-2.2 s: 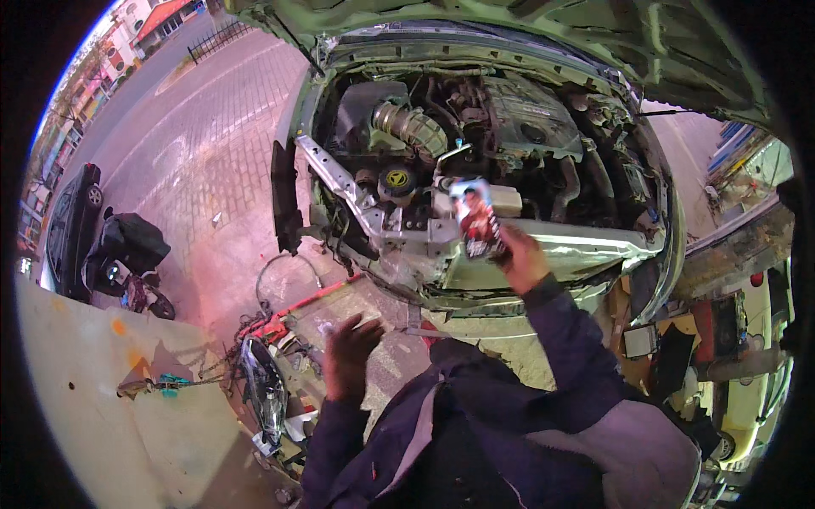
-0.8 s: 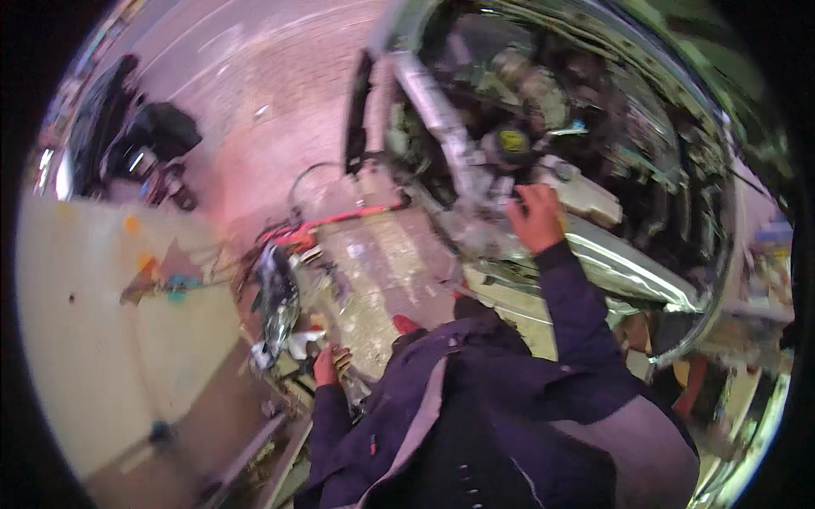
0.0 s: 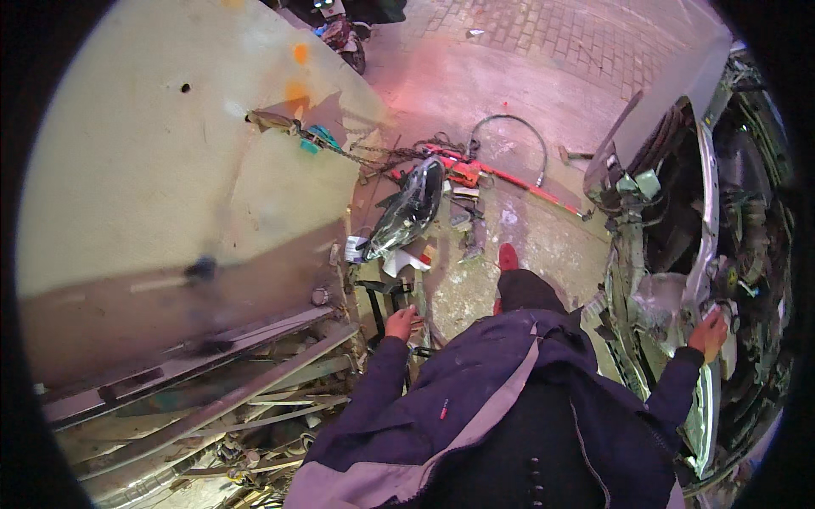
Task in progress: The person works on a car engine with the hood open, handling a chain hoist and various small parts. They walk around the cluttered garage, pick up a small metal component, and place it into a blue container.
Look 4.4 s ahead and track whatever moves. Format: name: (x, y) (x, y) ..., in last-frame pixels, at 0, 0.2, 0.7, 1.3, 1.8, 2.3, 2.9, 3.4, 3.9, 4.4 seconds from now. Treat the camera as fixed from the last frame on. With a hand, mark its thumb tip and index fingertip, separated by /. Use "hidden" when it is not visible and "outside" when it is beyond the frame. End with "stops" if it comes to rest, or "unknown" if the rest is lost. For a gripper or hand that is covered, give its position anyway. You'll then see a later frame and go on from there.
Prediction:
hoist chain with hook: (354, 157) (354, 157) (354, 157) (347, 150) (345, 172) (331, 152) (367, 168) (375, 160) (436, 221) (504, 256)
left hand: (411, 304)/(417, 311) (401, 281)/(404, 289) (379, 234)/(371, 237) (344, 174)/(340, 164) (369, 198)/(366, 192) (357, 184)/(345, 186) (336, 176)/(330, 195) (416, 163)/(431, 164) (429, 223)/(455, 228) (439, 235)/(457, 237)
right hand: (715, 308)/(718, 311) (716, 317)/(719, 320) (721, 342)/(725, 347) (513, 383)/(513, 389) (529, 354)/(526, 362) (419, 200)/(407, 220) (422, 131)/(413, 142) (331, 185)/(343, 193) (470, 231)/(460, 225) (551, 288)/(549, 272)

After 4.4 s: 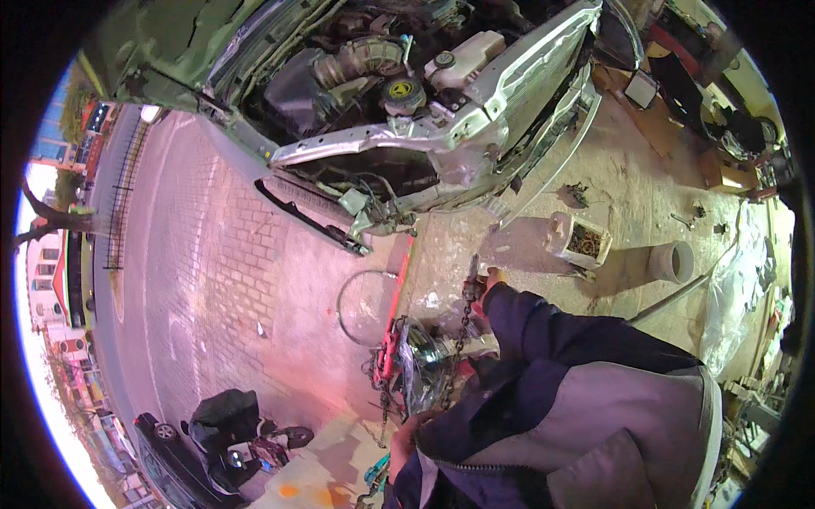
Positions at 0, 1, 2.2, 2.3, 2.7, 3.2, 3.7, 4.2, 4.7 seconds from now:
hoist chain with hook: (458, 350) (435, 264) (458, 278) (460, 259) (438, 237) (448, 217) (428, 216) (438, 233) (438, 252)
left hand: (439, 433)/(440, 415) (430, 369)/(423, 350) (433, 373)/(427, 353) (443, 368)/(437, 349) (450, 337)/(441, 323) (445, 317)/(435, 296) (421, 330)/(415, 314) (443, 341)/(439, 331) (441, 335)/(445, 339)
right hand: (487, 269)/(472, 275) (468, 156)/(447, 147) (474, 169)/(465, 168) (473, 141)/(465, 137) (413, 108)/(429, 110) (455, 82)/(473, 92) (432, 89)/(455, 93) (442, 100)/(461, 109) (450, 150)/(460, 149)

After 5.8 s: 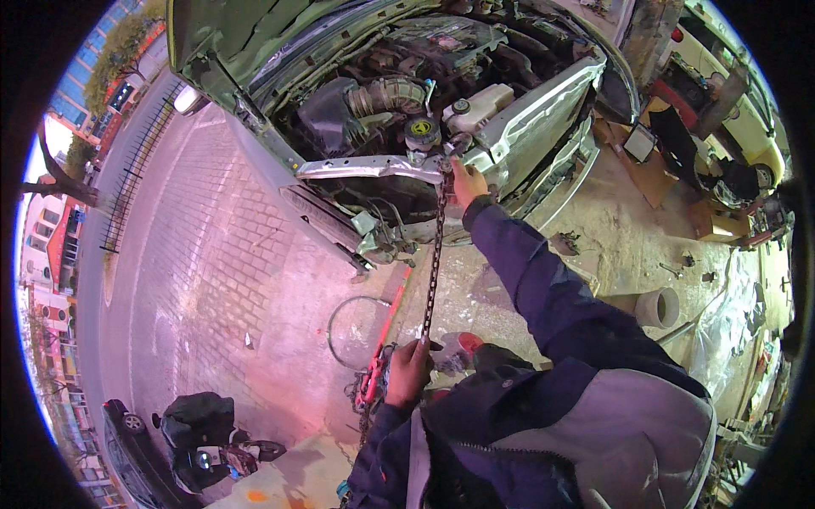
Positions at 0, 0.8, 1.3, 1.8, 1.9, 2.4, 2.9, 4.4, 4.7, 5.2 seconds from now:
hoist chain with hook: (434, 270) (419, 265) (401, 260) (421, 298) (421, 298) (428, 264) (425, 243) (405, 268) (398, 267) (431, 155)
left hand: (424, 339)/(437, 351) (408, 338)/(413, 348) (404, 341)/(388, 325) (406, 263)/(395, 244) (423, 222)/(415, 203) (432, 142)/(430, 142) (430, 152)/(426, 150) (409, 144)/(403, 156) (405, 150)/(395, 159) (435, 152)/(427, 148)
right hand: (454, 155)/(449, 174) (441, 177)/(446, 195) (524, 328)/(531, 337) (551, 348)/(546, 354) (551, 357)/(547, 363) (570, 287)/(567, 292) (498, 112)/(504, 100) (484, 197)/(498, 180) (479, 196)/(490, 167) (487, 198)/(488, 168)

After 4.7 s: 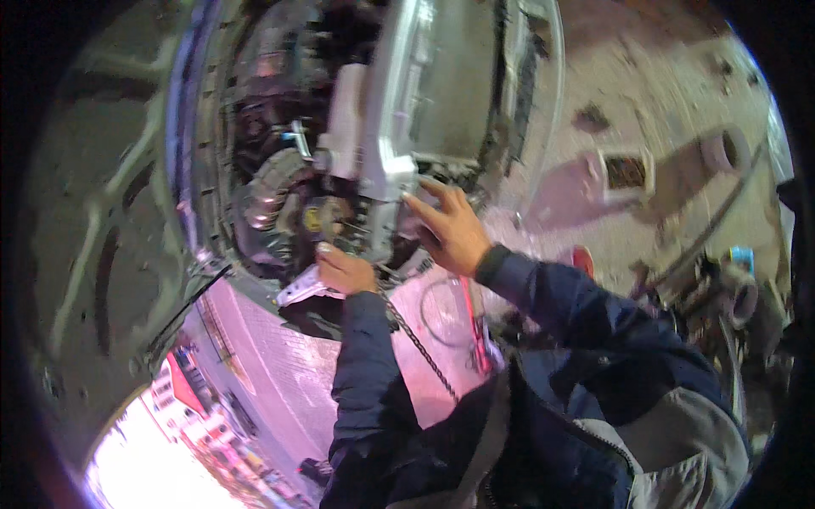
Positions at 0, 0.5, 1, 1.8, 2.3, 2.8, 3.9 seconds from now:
hoist chain with hook: (407, 331) (349, 216) (353, 211) (335, 219) (447, 280) stops
left hand: (323, 245)/(329, 247) (350, 220)/(342, 218) (353, 221)/(351, 227) (367, 230)/(341, 208) (385, 187)/(360, 164) (389, 200)/(349, 178) (382, 185)/(377, 182)
right hand: (429, 230)/(412, 195) (441, 220)/(417, 186) (443, 211)/(427, 187) (517, 220)/(516, 210) (602, 217)/(605, 217) (637, 268)/(638, 272) (644, 194)/(642, 197)

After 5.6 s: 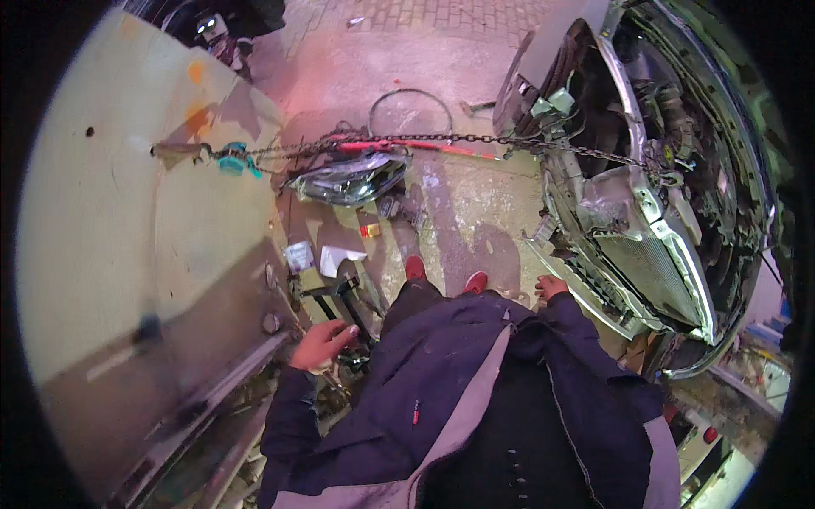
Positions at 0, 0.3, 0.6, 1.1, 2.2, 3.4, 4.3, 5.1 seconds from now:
left hand: (355, 330)/(354, 342) (351, 303)/(344, 307) (396, 258)/(387, 258) (491, 189)/(478, 187) (640, 89)/(632, 87) (636, 82)/(629, 80) (624, 76)/(621, 73) (613, 68)/(610, 68)
right hand: (537, 275)/(534, 278) (526, 301)/(526, 301) (532, 295)/(528, 297) (638, 219)/(634, 213) (705, 80)/(705, 80) (720, 110)/(724, 113) (733, 126)/(735, 134) (718, 195)/(725, 186)

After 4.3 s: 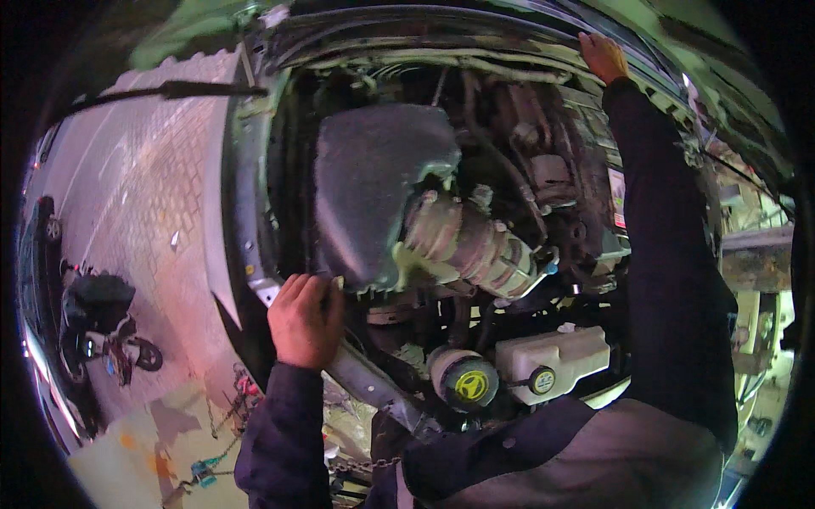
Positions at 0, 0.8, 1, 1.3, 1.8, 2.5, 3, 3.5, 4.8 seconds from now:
left hand: (333, 286)/(324, 296) (315, 283)/(310, 292) (312, 278)/(305, 285) (313, 268)/(303, 276) (322, 230)/(305, 220) (545, 499)/(557, 489) unknown
right hand: (581, 36)/(590, 42) (622, 196)/(625, 155) (613, 184)/(622, 157) (679, 200)/(672, 190) (502, 487)/(493, 488) (387, 506)/(383, 502) outside outside/(351, 508) outside

